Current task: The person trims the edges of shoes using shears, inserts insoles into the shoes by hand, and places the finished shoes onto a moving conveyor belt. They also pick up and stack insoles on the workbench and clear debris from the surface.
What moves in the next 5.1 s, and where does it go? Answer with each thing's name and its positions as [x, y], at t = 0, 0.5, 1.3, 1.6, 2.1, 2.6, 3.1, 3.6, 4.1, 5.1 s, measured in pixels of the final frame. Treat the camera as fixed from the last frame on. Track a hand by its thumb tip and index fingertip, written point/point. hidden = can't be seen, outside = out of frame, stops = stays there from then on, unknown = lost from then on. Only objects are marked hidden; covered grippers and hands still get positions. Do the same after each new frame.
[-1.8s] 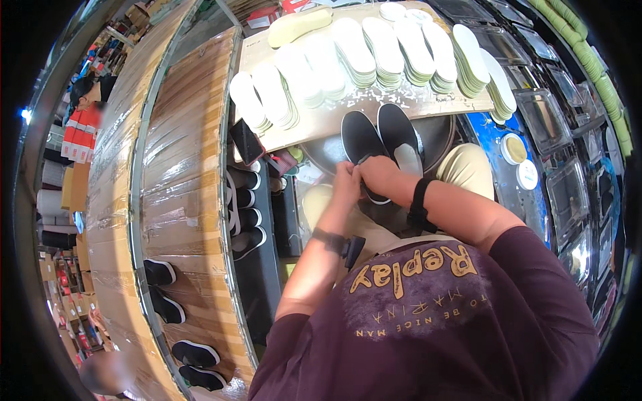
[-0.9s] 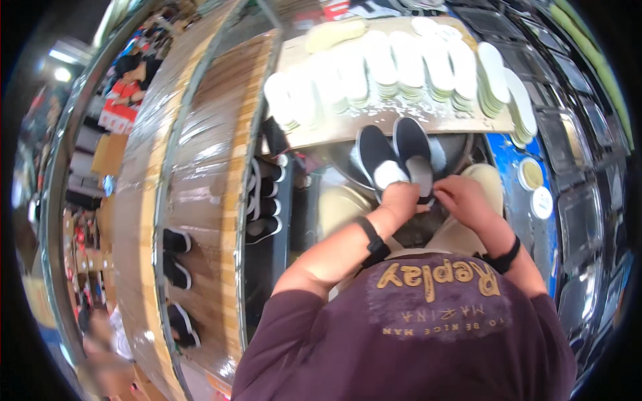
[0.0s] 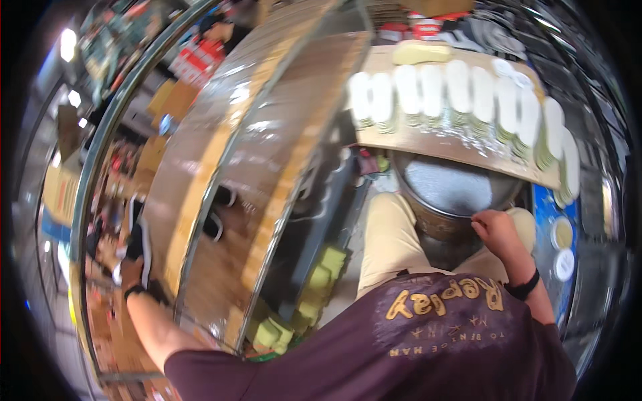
pair of black slip-on shoes: hidden hidden hidden [609, 305] [484, 185] [469, 185] [452, 180] [422, 191] [423, 213] [422, 181]
black-handled shears: hidden hidden [534, 335] [534, 335] [534, 335] [534, 335] [541, 276] [486, 231] [486, 228] [466, 239]
left hand: [148, 241]/[135, 239] [318, 130]/[318, 119] [480, 220]/[479, 217] [474, 227]/[474, 225] [443, 212]/[443, 207] [463, 192]/[452, 190] [432, 188]/[437, 183] [402, 194]/[404, 188] [402, 210]/[408, 204] [420, 183]/[427, 183]
right hand: [481, 228]/[483, 224] [553, 253]/[554, 248] outside [569, 334]/[572, 343] [470, 225]/[471, 217] [542, 332]/[543, 331] [530, 292]/[543, 283] [479, 248]/[497, 241] [475, 240]/[492, 240] [461, 258]/[478, 250]

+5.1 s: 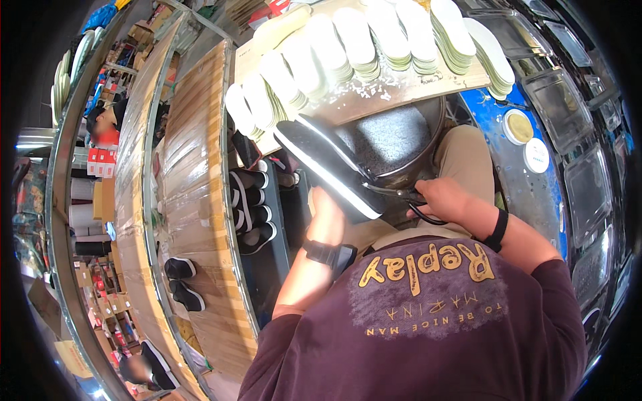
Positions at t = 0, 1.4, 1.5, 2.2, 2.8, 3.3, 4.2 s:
pair of black slip-on shoes: [326, 165] [181, 221] [181, 220] [196, 300] hidden hidden hidden
pair of black slip-on shoes: hidden hidden hidden hidden hidden [591, 313] [575, 166]
black-handled shears: [403, 197] [432, 185] [434, 186] [432, 188] [472, 168] [594, 260] [572, 205]
left hand: [328, 165]/[336, 160] [202, 223]/[189, 228] [202, 223]/[189, 227] [205, 303]/[199, 312] [244, 210]/[237, 202] [353, 187]/[353, 172] [367, 186]/[366, 173]
right hand: [410, 216]/[426, 196] [439, 199]/[454, 185] [442, 200]/[456, 186] [439, 200]/[452, 186] [479, 175]/[478, 167] [587, 265]/[592, 258] [572, 212]/[580, 206]

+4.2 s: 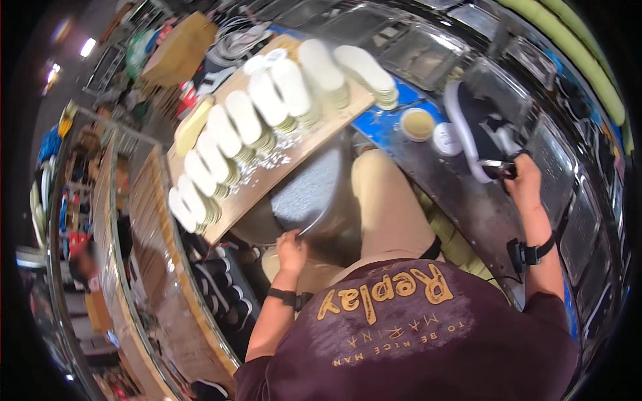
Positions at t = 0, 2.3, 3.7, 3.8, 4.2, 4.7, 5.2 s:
pair of black slip-on shoes: [481, 130] [251, 240] [278, 213] [278, 213] [278, 213] [278, 213] [274, 207]
black-handled shears: [499, 167] [459, 188] hidden hidden hidden hidden hidden
white and green insole: hidden hidden [193, 172] [196, 174] [209, 255] [270, 240] [276, 223]
white and green insole: hidden hidden [210, 156] [208, 153] [268, 172] [285, 228] [291, 215]
left hand: [303, 242]/[299, 232] [259, 246]/[266, 240] [214, 188]/[212, 187] [195, 194]/[194, 190] [187, 289]/[187, 285] [289, 270]/[286, 265] [285, 239]/[284, 239]
right hand: [506, 172]/[511, 161] [460, 204]/[466, 192] [230, 178]/[233, 177] [222, 168]/[222, 168] [298, 138]/[293, 140] [318, 255]/[300, 252] [322, 235]/[311, 231]

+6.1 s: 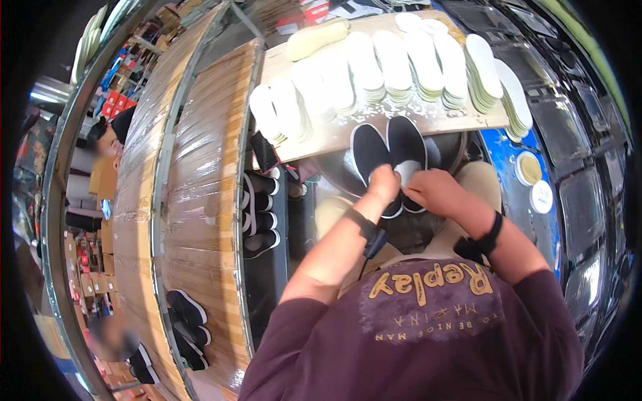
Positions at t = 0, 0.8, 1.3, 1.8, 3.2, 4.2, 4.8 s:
pair of black slip-on shoes: [389, 160] [210, 78] stops
pair of black slip-on shoes: hidden hidden hidden hidden [601, 305] [377, 168] [416, 166]
left hand: [398, 173]/[394, 178] [228, 96]/[229, 94] [374, 210]/[383, 196] [367, 207]/[373, 191] [365, 201]/[362, 188] [382, 226]/[373, 193] [422, 213]/[423, 211]
right hand: [413, 193]/[419, 192] [492, 219]/[492, 220] [514, 215]/[514, 219] [571, 320]/[574, 318] [595, 311]/[597, 317] [435, 213]/[427, 189] [534, 253]/[536, 248]

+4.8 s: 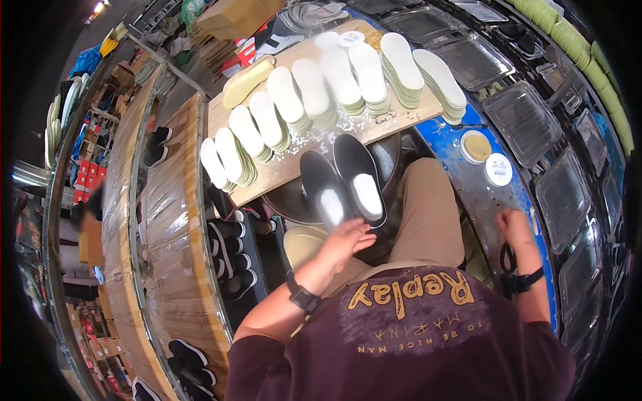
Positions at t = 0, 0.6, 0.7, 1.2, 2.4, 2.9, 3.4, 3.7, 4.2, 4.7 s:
pair of black slip-on shoes: [344, 183] [338, 187] [328, 198] [315, 227] [339, 186] stops
black-handled shears: [507, 253] [497, 224] [481, 204] [352, 192] [513, 260] stops
white and green insole: [341, 75] [341, 75] [341, 75] [341, 75] [341, 75] [336, 70] [323, 71] [269, 135] [327, 222] [331, 215]
white and green insole: [368, 71] [368, 71] [368, 71] [368, 71] [368, 71] [362, 64] [363, 65] [373, 82] [353, 209] [360, 191]
left hand: [362, 226]/[364, 223] [328, 198]/[329, 203] [318, 202]/[325, 203] [311, 229]/[318, 227] [339, 196]/[334, 192] [352, 115]/[347, 107] [317, 79]/[315, 78] [225, 181]/[228, 175] [343, 255]/[336, 253] [350, 248]/[351, 236]
right hand: [502, 225]/[502, 220] [501, 241]/[506, 228] [480, 219]/[485, 204] [352, 210]/[367, 195] [506, 230]/[511, 223] [371, 107]/[375, 98] [376, 95]/[376, 95] [423, 103]/[419, 95] [393, 238]/[381, 231] [371, 214]/[374, 211]

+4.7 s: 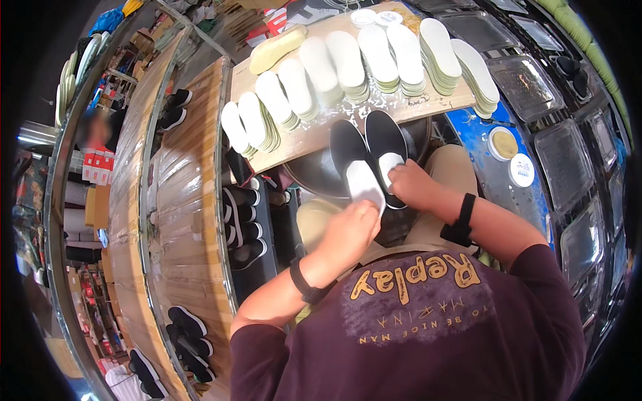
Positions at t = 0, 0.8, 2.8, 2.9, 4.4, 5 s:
pair of black slip-on shoes: [369, 158] [373, 163] hidden hidden [167, 136] [167, 136]
left hand: [375, 224]/[378, 212] [372, 171]/[367, 172] [341, 198]/[340, 189] [341, 198]/[339, 189] [325, 152]/[326, 145] [349, 132]/[333, 119]
right hand: [396, 194]/[399, 191] [416, 187]/[414, 182] [559, 307]/[562, 309] [559, 307]/[563, 309] [513, 172]/[513, 167] [417, 131]/[409, 111]

